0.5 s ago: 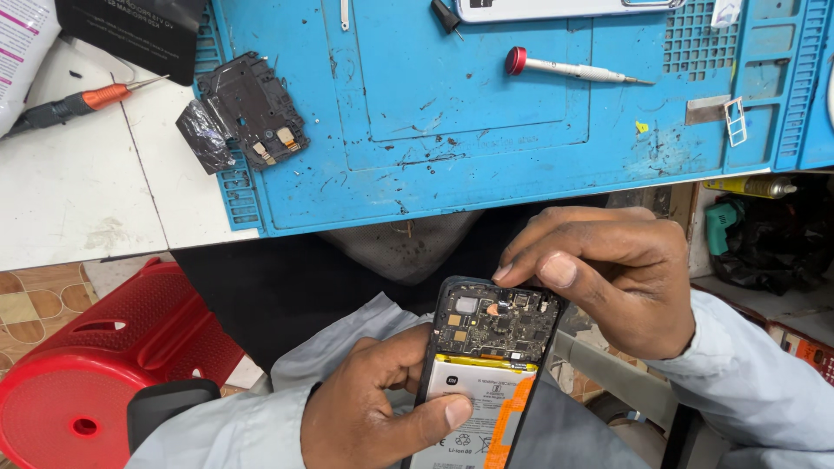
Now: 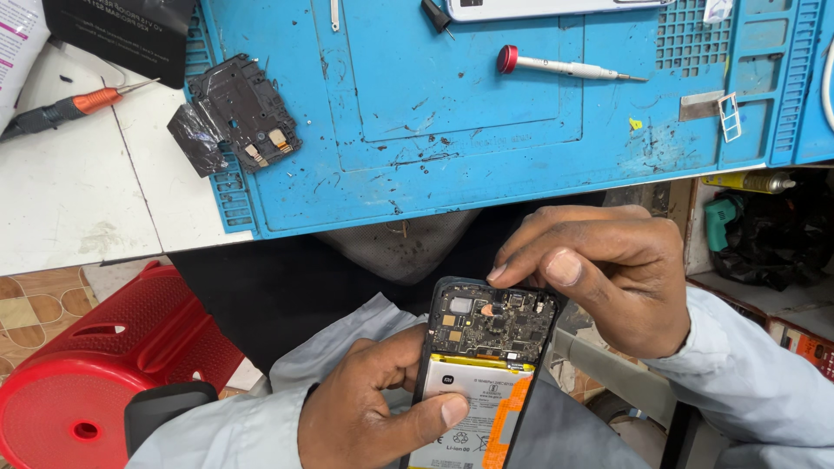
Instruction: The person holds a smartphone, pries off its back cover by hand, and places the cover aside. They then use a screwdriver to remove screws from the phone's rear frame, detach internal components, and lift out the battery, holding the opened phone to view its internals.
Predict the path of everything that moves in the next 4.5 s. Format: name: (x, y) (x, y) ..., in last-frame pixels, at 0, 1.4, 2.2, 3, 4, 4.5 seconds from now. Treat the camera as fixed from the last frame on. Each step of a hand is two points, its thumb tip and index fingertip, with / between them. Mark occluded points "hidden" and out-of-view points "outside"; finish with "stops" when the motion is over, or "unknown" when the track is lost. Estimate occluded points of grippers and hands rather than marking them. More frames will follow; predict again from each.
opened smartphone with exposed battery and circuit board: (478, 380) (481, 375) (479, 362) (479, 358) (470, 354) (466, 340)
left hand: (455, 407)/(474, 361) (456, 399)/(471, 358) (459, 381)/(472, 348) (463, 376)/(477, 342) (451, 364)/(483, 331) (452, 349)/(475, 321)
right hand: (554, 258)/(510, 276) (565, 249)/(510, 276) (591, 235)/(510, 267) (590, 228)/(515, 260) (576, 210)/(502, 242) (566, 209)/(498, 237)

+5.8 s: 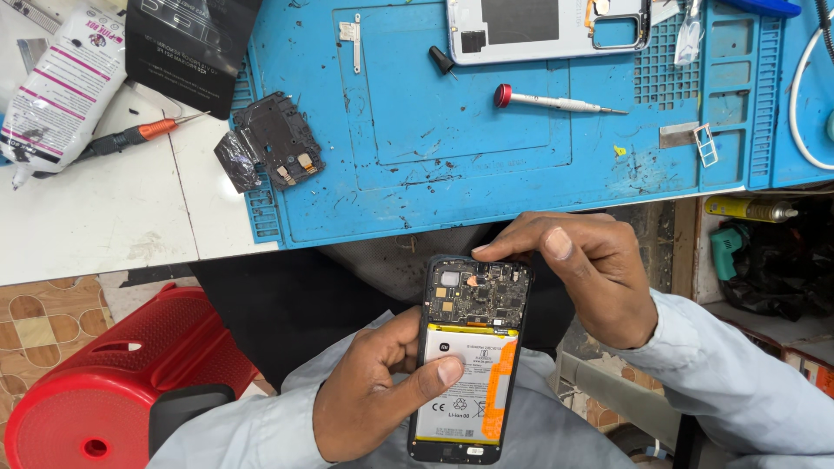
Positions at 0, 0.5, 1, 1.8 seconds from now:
left hand: (452, 364)/(475, 341) (457, 369)/(448, 352) (450, 364)/(460, 337) (440, 361)/(467, 332)
right hand: (552, 236)/(494, 260) (491, 347)/(487, 264) (473, 322)/(475, 254) (505, 311)/(490, 255)

